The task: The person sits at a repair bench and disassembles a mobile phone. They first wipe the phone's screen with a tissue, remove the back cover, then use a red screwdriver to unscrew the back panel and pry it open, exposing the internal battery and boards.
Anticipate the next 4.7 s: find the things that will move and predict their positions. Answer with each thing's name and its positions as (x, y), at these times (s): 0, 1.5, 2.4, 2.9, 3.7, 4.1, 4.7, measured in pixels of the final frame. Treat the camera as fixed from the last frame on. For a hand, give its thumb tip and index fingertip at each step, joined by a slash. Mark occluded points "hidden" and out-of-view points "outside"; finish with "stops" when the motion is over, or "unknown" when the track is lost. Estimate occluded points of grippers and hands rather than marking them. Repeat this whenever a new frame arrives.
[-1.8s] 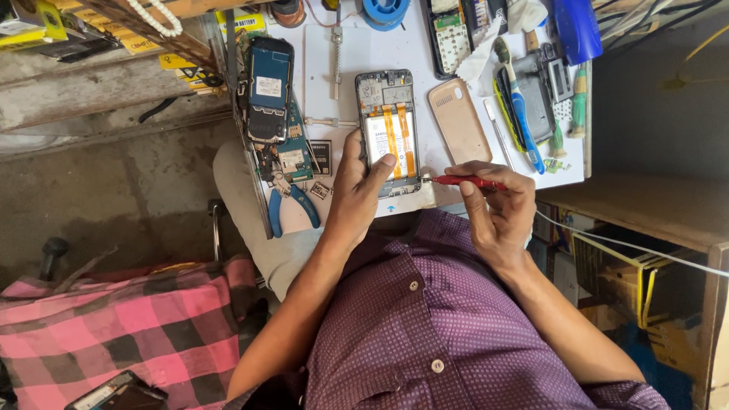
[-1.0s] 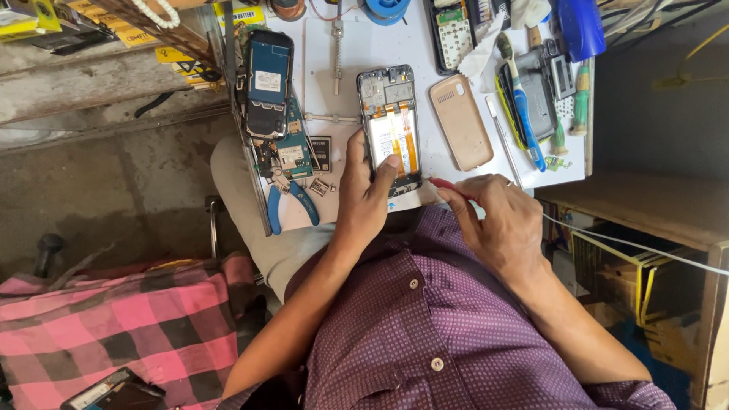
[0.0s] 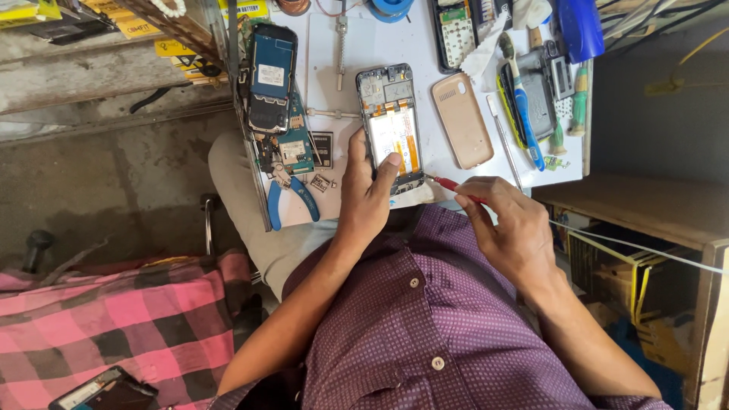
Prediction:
red screwdriver: (467, 192) (468, 189) (482, 141) (477, 148) (461, 163) (467, 152) (476, 147)
opened smartphone with exposed battery: (391, 128) (394, 129) (392, 123) (389, 120) (393, 118) (398, 116) (400, 114)
left hand: (396, 156)/(381, 126) (398, 158)/(385, 127) (394, 143)/(384, 114) (393, 139)/(380, 111) (397, 134)/(383, 105) stops
right hand: (460, 199)/(467, 191) (483, 201)/(458, 191) (467, 141)/(516, 113) (459, 145)/(508, 112) (451, 159)/(484, 144) (453, 150)/(493, 124) (456, 146)/(506, 116)

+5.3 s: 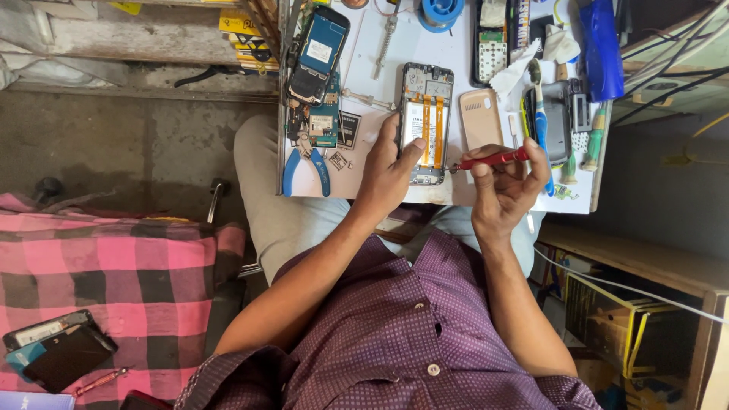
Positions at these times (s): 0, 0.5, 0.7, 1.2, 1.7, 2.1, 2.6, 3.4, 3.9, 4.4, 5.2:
red screwdriver: (492, 159) (471, 170) (475, 166) (476, 159) (476, 159) (479, 154) (480, 152) (487, 152) stops
right hand: (475, 157)/(529, 130) (453, 173)/(493, 149) (453, 166)/(495, 144) (462, 161)/(494, 134) (459, 161)/(505, 131) (464, 163)/(507, 132) (459, 165)/(508, 130) (461, 166)/(519, 133) (465, 166)/(521, 132) stops

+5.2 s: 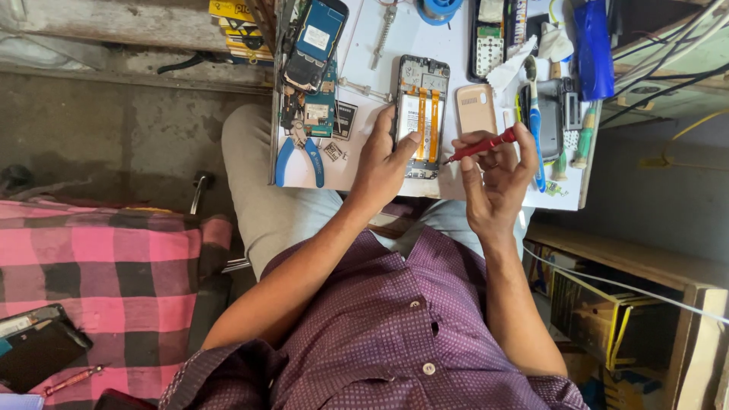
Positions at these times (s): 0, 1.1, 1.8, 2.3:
red screwdriver: (482, 146) (540, 144) (540, 104) (567, 99)
right hand: (463, 160)/(516, 128) (508, 146)/(554, 121) (521, 106)/(548, 87) (549, 98)/(568, 88)

